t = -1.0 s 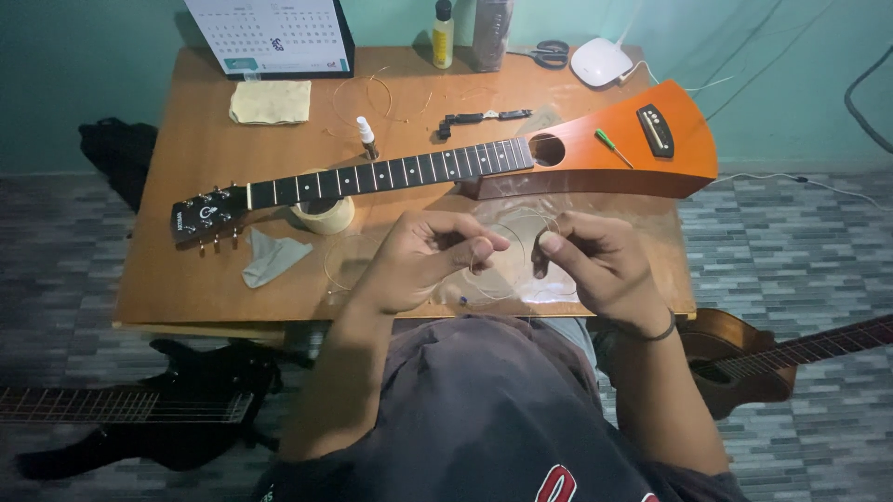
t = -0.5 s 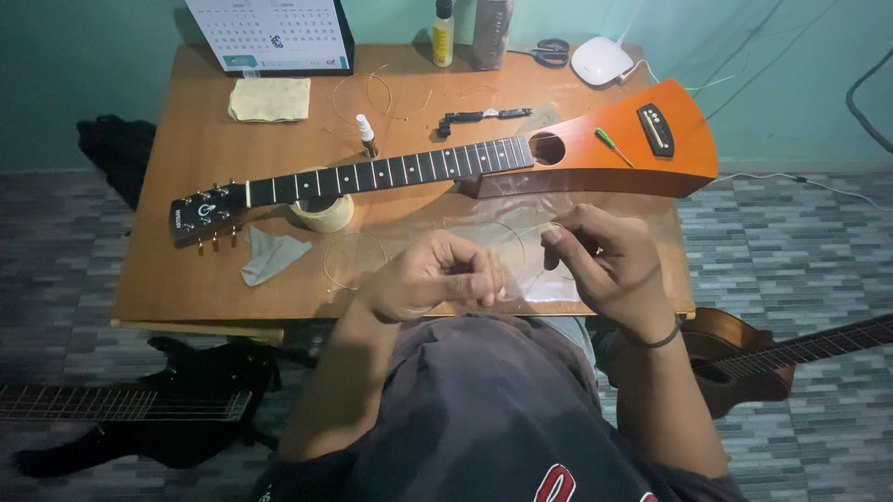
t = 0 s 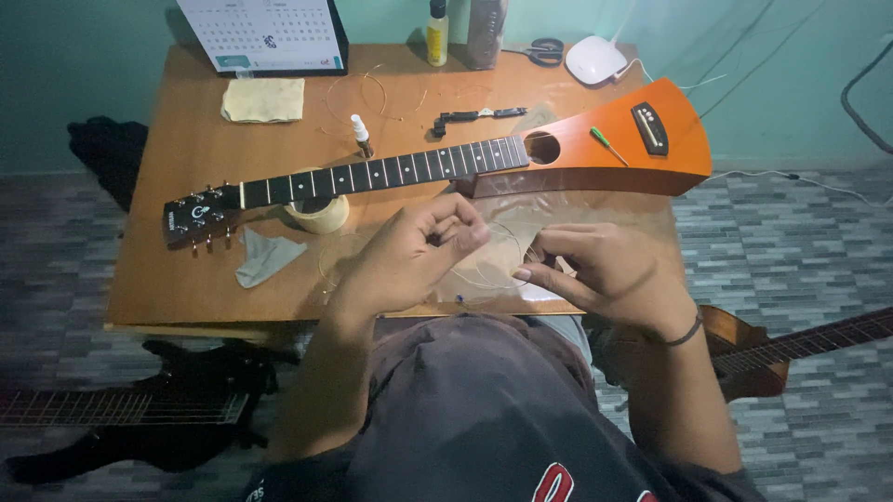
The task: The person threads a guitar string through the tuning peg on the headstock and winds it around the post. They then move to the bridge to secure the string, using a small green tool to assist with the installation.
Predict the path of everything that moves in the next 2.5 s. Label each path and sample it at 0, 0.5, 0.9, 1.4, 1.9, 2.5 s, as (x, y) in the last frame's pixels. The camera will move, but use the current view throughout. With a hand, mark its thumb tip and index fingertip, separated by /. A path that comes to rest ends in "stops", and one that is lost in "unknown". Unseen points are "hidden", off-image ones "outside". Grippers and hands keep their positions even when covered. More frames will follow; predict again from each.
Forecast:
thin coiled metal guitar string: (498, 251) (456, 207) (466, 194) (469, 198) (513, 209) (535, 202)
left hand: (481, 229)/(477, 243) (401, 161)/(407, 188) (377, 153)/(394, 184) (362, 157)/(380, 184) (348, 156)/(369, 173) (407, 188)/(432, 211)
right hand: (520, 269)/(543, 274) (582, 241)/(583, 237) (599, 232)/(581, 205) (589, 225)/(588, 198) (574, 272)/(554, 283) (553, 248)/(536, 234)

